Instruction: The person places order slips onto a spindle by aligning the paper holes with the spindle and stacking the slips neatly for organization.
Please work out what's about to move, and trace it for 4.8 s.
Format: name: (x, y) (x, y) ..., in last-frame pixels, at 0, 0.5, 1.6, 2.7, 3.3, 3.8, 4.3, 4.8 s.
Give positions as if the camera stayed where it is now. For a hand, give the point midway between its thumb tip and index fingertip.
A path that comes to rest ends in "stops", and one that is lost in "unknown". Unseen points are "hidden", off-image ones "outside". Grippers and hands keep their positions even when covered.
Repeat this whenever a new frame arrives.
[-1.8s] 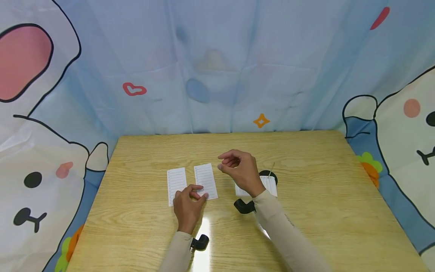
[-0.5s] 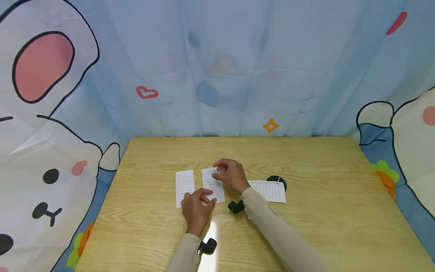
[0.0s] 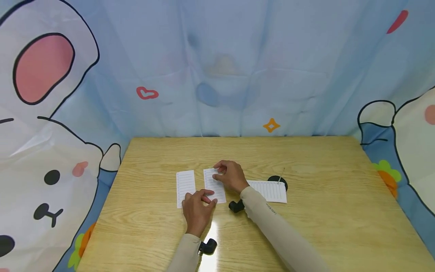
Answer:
white lined order slip: (214, 185) (214, 185) (215, 186) (215, 186) (215, 185) (214, 184) (214, 180) (213, 176)
left hand: (227, 194) (227, 194) (227, 194) (227, 195) (227, 196) (227, 196) (222, 189) (219, 184)
right hand: (226, 171) (228, 171) (229, 171) (229, 170) (230, 169) (229, 169) (233, 165) (235, 163)

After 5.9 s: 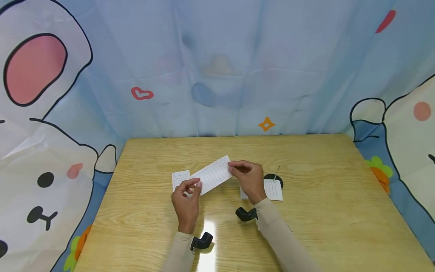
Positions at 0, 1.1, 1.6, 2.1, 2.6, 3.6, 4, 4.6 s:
white lined order slip: (212, 175) (228, 172) (240, 171) (250, 170) (261, 171) (265, 176) stops
left hand: (214, 180) (224, 171) (235, 169) (245, 168) (255, 167) (260, 170) (259, 171) (259, 174)
right hand: (241, 165) (257, 165) (269, 165) (280, 163) (290, 162) (294, 166) stops

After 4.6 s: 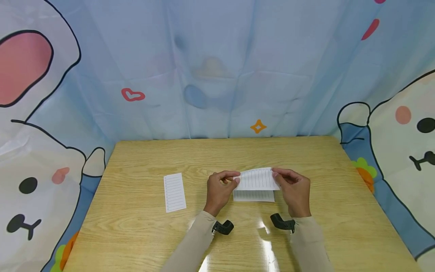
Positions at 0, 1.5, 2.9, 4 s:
white lined order slip: (256, 180) (254, 188) (253, 191) (253, 192)
left hand: (252, 175) (250, 183) (249, 185) (248, 187)
right hand: (284, 170) (279, 179) (278, 183) (280, 185)

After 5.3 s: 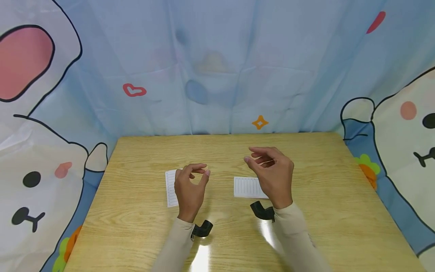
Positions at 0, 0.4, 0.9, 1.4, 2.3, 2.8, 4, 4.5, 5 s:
left hand: (220, 167) (210, 170) (198, 174) (189, 179) (183, 189) (184, 193) stops
right hand: (259, 153) (241, 153) (224, 154) (212, 157) (200, 164) (197, 165) (194, 169) stops

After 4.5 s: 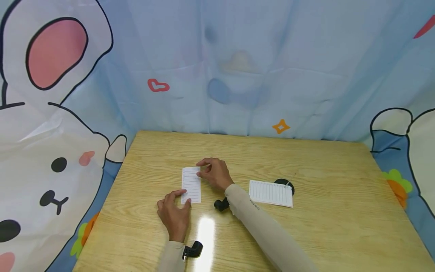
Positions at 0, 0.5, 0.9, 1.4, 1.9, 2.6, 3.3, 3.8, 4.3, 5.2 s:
white lined order slip: (191, 185) (191, 185) (193, 186) (192, 187) (192, 187) (192, 186) (191, 180) (189, 179) (193, 183) (199, 177)
left hand: (201, 193) (201, 194) (202, 194) (202, 194) (202, 194) (201, 193) (199, 192) (195, 191) (196, 192) (196, 182)
right hand: (210, 168) (211, 169) (210, 170) (210, 170) (209, 170) (210, 169) (212, 166) (212, 167) (215, 169) (226, 170)

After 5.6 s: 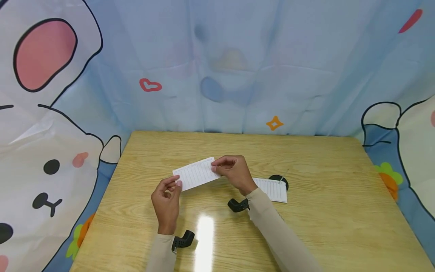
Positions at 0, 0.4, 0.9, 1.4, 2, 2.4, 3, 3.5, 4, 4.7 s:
white lined order slip: (196, 174) (199, 172) (205, 170) (213, 170) (222, 167) (228, 167) (238, 166) (246, 166) (255, 166) (264, 166)
left hand: (193, 178) (196, 175) (200, 173) (208, 171) (217, 168) (222, 167) (231, 165) (239, 164) (248, 164) (257, 163)
right hand: (224, 166) (227, 165) (233, 163) (241, 163) (251, 162) (257, 163) (267, 163) (276, 163) (285, 164) (296, 164)

